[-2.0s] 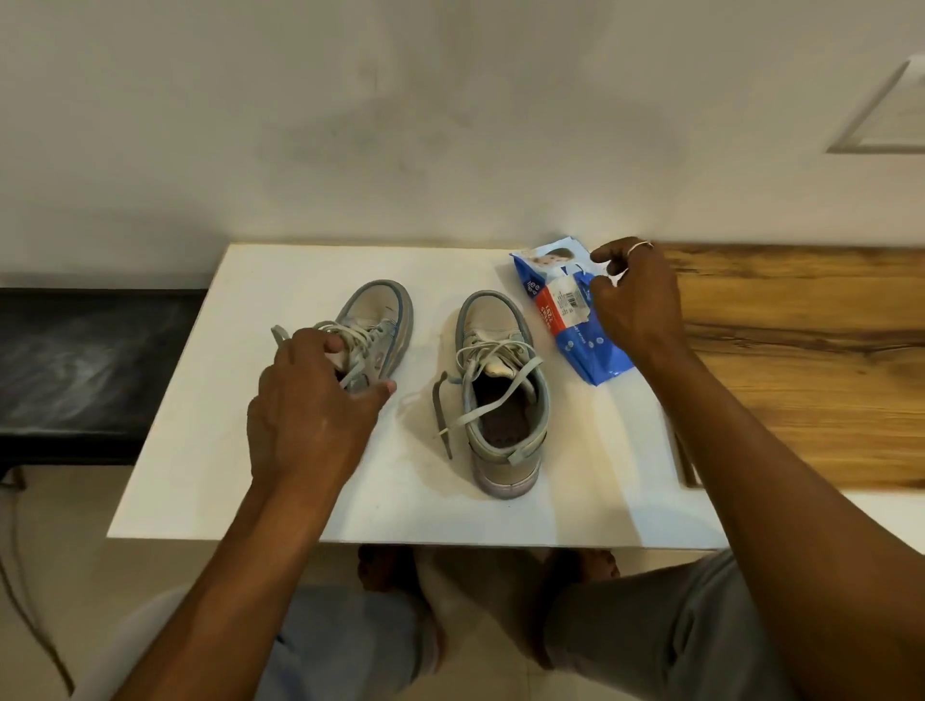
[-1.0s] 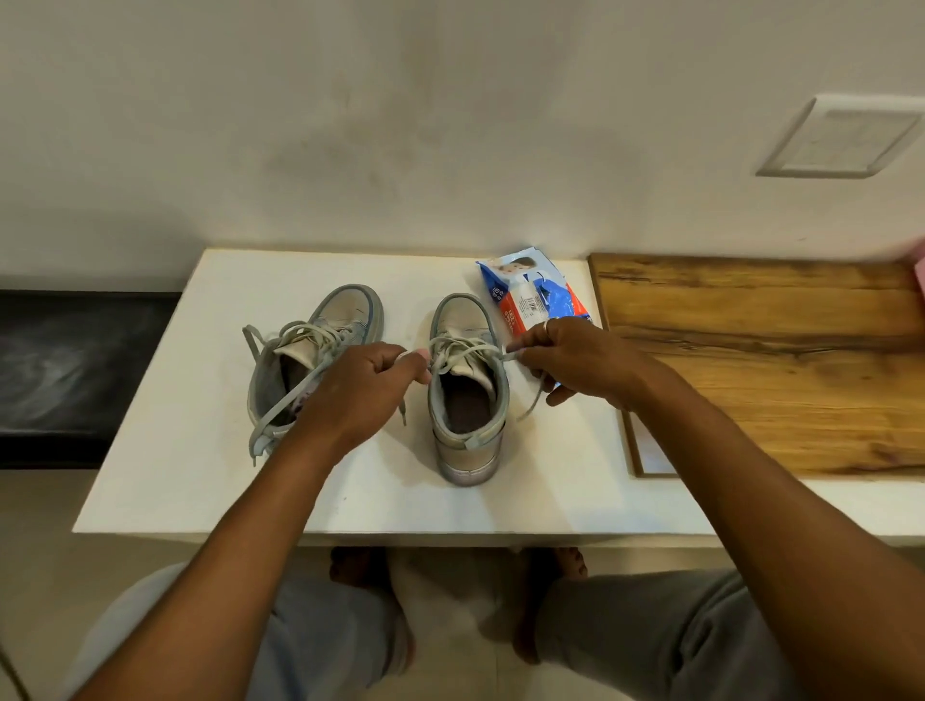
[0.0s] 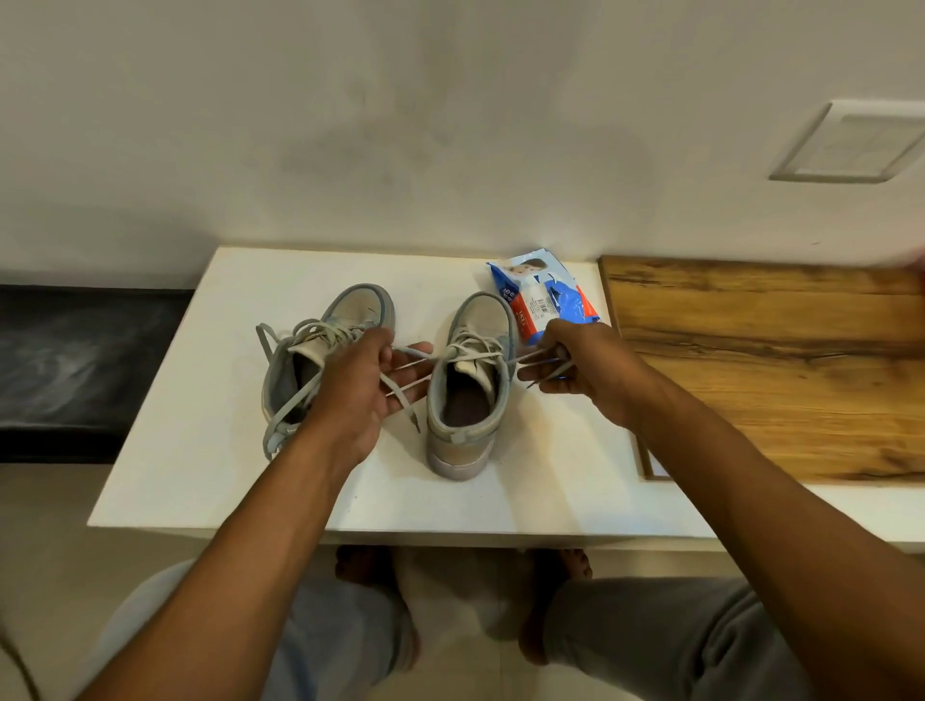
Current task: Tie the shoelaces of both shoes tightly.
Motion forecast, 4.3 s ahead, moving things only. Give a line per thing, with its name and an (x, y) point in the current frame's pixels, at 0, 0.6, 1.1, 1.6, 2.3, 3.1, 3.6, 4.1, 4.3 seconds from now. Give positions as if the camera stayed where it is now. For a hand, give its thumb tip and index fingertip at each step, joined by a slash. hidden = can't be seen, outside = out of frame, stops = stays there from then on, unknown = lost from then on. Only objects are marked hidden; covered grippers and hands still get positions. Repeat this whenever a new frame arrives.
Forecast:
left hand: (397, 332)/(390, 355) (438, 336)/(455, 267) (485, 316)/(497, 278) (490, 303)/(502, 287) (467, 324)/(458, 345) (474, 311)/(463, 328) (445, 347)/(438, 361) (449, 345)/(454, 351) (450, 344)/(443, 368)
right hand: (539, 336)/(536, 345) (519, 331)/(489, 302) (481, 313)/(477, 317) (481, 327)/(475, 339) (479, 356)/(468, 318) (481, 306)/(471, 305) (523, 357)/(534, 385) (491, 354)/(491, 345) (499, 362)/(504, 357)

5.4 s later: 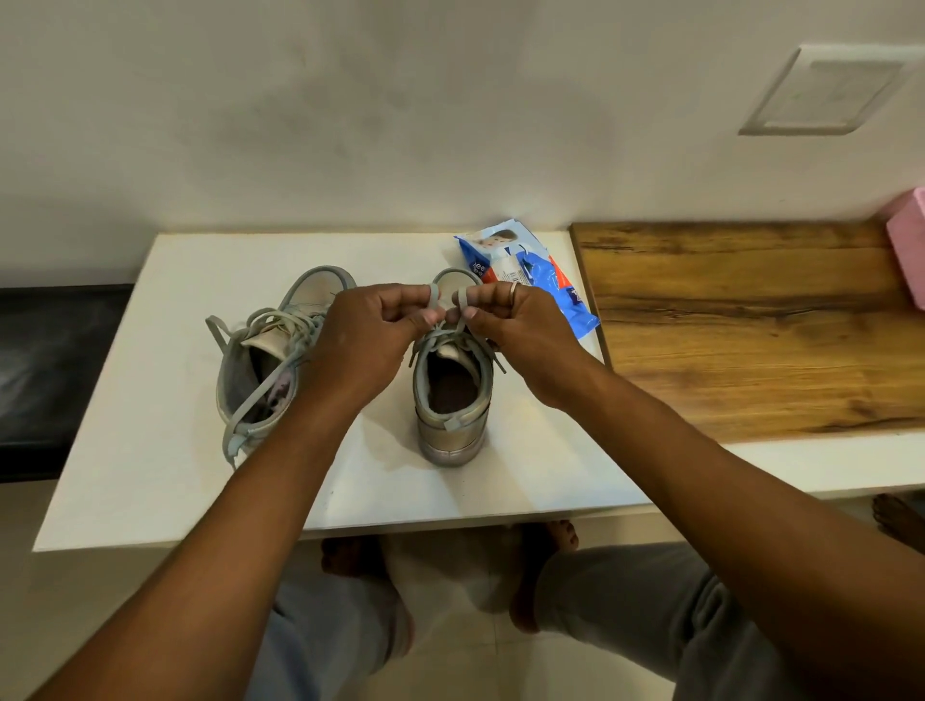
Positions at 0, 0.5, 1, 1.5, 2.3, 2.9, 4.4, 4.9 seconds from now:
grey lace-up sneaker: (279, 354) (279, 354) (279, 354) (279, 354) (279, 354) (279, 354) (269, 381) (273, 375)
grey lace-up sneaker: (452, 367) (449, 368) (450, 369) (451, 374) (453, 374) (453, 372) (323, 418) (323, 418)
left hand: (437, 312)/(433, 289) (446, 321)/(432, 311) (445, 313)/(445, 299) (439, 317)/(444, 329) (445, 308)/(446, 308) (430, 320)/(432, 341) (240, 342)/(234, 327) (209, 347)/(208, 395)
right hand: (466, 311)/(461, 301) (450, 309)/(443, 310) (451, 313)/(469, 294) (448, 325)/(438, 300) (451, 351)/(455, 351) (482, 327)/(487, 328) (261, 362)/(291, 330) (323, 316)/(337, 329)

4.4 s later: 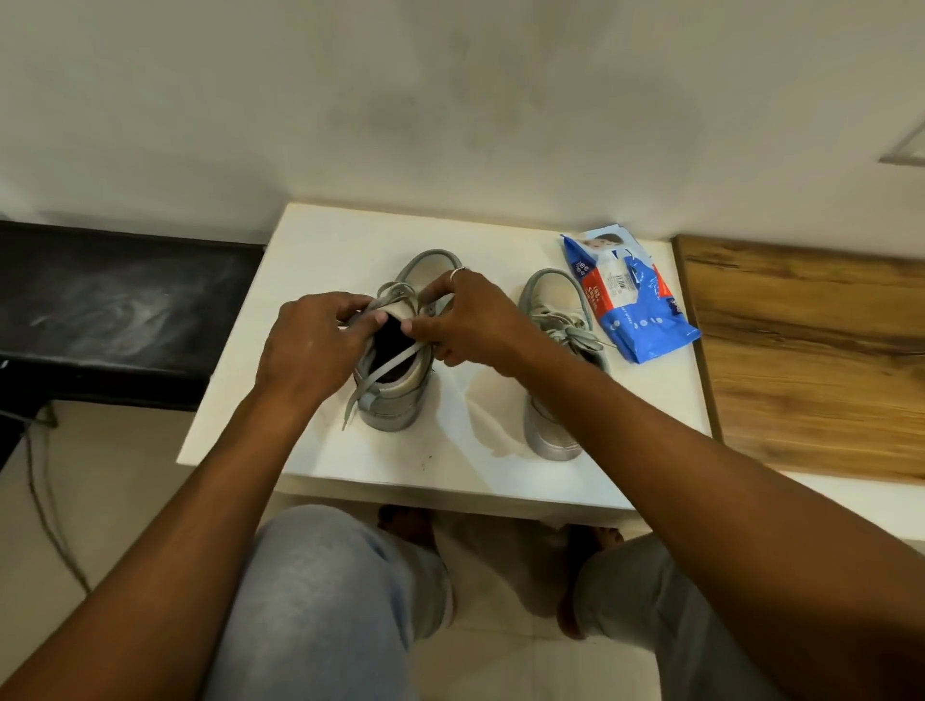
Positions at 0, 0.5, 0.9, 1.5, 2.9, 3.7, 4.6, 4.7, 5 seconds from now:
left hand: (382, 306)/(372, 292) (359, 306)/(343, 349) (317, 319)/(319, 362) (330, 296)/(339, 244) (409, 273)/(415, 263) (412, 277)/(396, 285) (373, 272)/(365, 293) (357, 293)/(355, 312) (358, 296)/(360, 284)
right hand: (399, 326)/(421, 301) (457, 292)/(465, 306) (470, 296)/(494, 319) (450, 264)/(417, 254) (413, 272)/(428, 257) (416, 292)/(404, 296) (456, 260)/(467, 296) (468, 274)/(479, 303) (445, 297)/(490, 325)

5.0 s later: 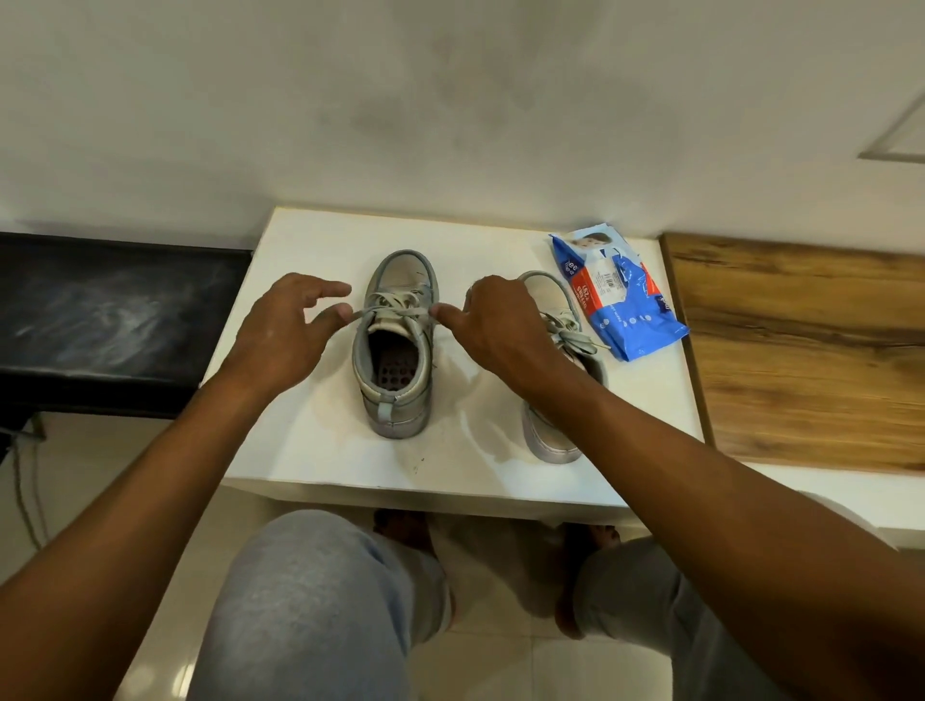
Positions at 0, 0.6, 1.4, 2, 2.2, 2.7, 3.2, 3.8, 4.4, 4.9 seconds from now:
left hand: (346, 300)/(349, 289) (363, 314)/(365, 322) (353, 264)/(374, 294) (371, 303)/(375, 277) (378, 303)/(372, 286) (383, 299)/(382, 263) (375, 291)/(367, 315) (382, 281)/(385, 286) (381, 287)/(390, 311) (365, 287)/(376, 303)
right hand: (433, 299)/(479, 326) (410, 313)/(429, 330) (425, 256)/(407, 290) (396, 285)/(410, 277) (394, 279)/(402, 283) (386, 295)/(386, 297) (389, 310)/(386, 284) (388, 293)/(407, 322) (393, 298)/(387, 282) (419, 294)/(424, 303)

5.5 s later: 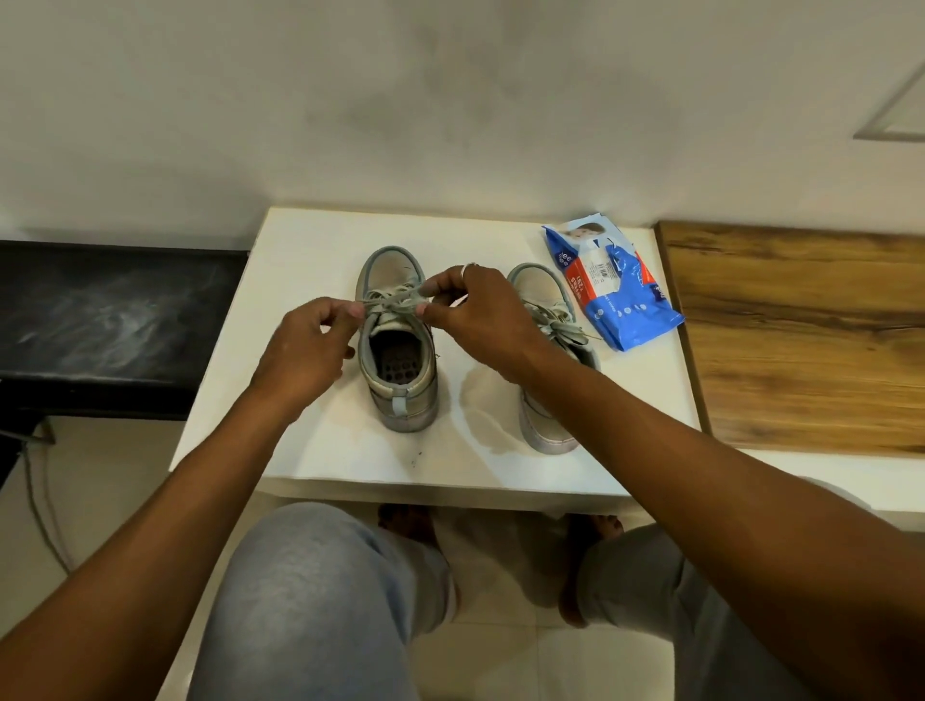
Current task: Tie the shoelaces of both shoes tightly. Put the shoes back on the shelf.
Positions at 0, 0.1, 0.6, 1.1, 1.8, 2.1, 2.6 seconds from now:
grey lace-up sneaker: (396, 338) (397, 338) (403, 342) (425, 353) (175, 326) outside (41, 303)
grey lace-up sneaker: (556, 341) (556, 341) (549, 360) (518, 364) (255, 340) (83, 308) (90, 310)
left hand: (361, 301)/(368, 311) (369, 307)/(370, 314) (390, 357)/(384, 311) (403, 366)/(407, 318) (145, 337)/(152, 284) outside outside/(27, 274)
right hand: (415, 304)/(422, 295) (427, 306)/(434, 280) (561, 359)/(570, 317) (545, 381)/(536, 335) (280, 361)/(289, 289) (99, 318)/(116, 269) (90, 304)/(118, 285)

